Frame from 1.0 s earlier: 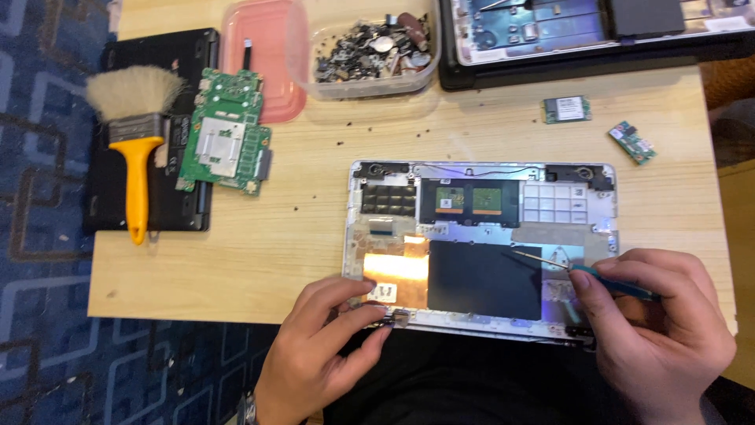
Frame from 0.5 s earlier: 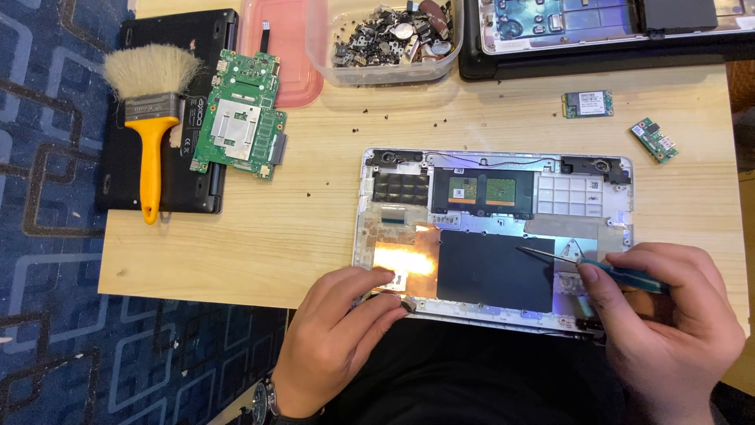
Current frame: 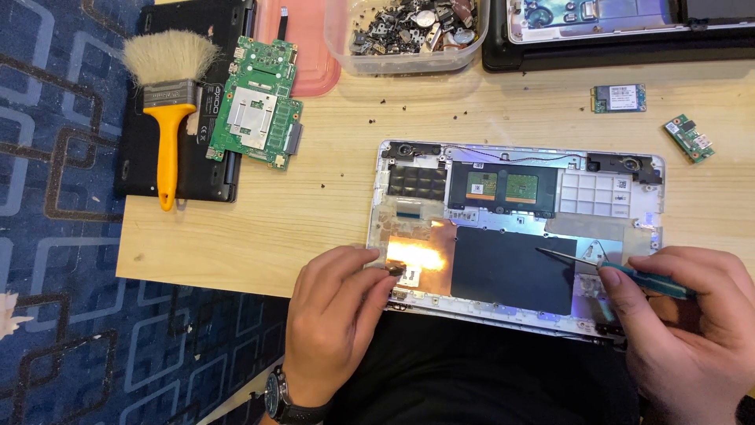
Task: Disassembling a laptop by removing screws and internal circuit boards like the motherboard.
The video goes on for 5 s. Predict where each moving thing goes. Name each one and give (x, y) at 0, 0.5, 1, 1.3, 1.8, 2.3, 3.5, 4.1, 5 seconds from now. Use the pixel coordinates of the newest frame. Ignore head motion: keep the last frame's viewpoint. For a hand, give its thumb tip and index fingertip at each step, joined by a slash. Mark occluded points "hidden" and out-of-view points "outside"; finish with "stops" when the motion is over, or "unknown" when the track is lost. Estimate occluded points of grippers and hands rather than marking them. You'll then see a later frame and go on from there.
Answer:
small teal-handled precision screwdriver: (613, 269) (609, 265) (608, 264) (613, 259) (550, 221) (488, 184) hidden hidden (740, 233)
left hand: (390, 285)/(387, 275) (403, 316)/(395, 305) (386, 306)/(370, 293) (403, 272)/(381, 218) (414, 250)/(409, 199) (413, 247)/(402, 188) (405, 240)/(389, 187) (393, 248)/(383, 201) (417, 248)/(411, 199)
right hand: (610, 266)/(640, 262) (610, 267)/(636, 261) (603, 258)/(634, 262) (606, 259)/(634, 257) (531, 213)/(527, 192) (491, 200)/(486, 185) (495, 225)/(458, 217) (472, 204)/(448, 228) outside

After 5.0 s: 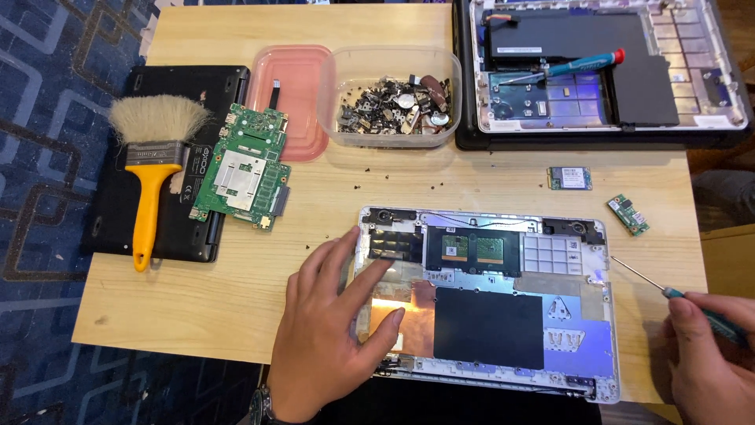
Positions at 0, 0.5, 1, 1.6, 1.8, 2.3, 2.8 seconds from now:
small teal-handled precision screwdriver: (674, 294) (636, 291) (632, 298) (633, 295) stops
left hand: (398, 314)/(392, 265) (408, 315)/(403, 242) (411, 323)/(393, 245) (392, 329)/(372, 256) (394, 300)/(401, 269) (393, 300)/(394, 269) (394, 315)/(398, 310)
right hand: (686, 300)/(693, 295) (641, 292)/(650, 289) (640, 298)/(652, 293) (642, 297)/(644, 297) stops

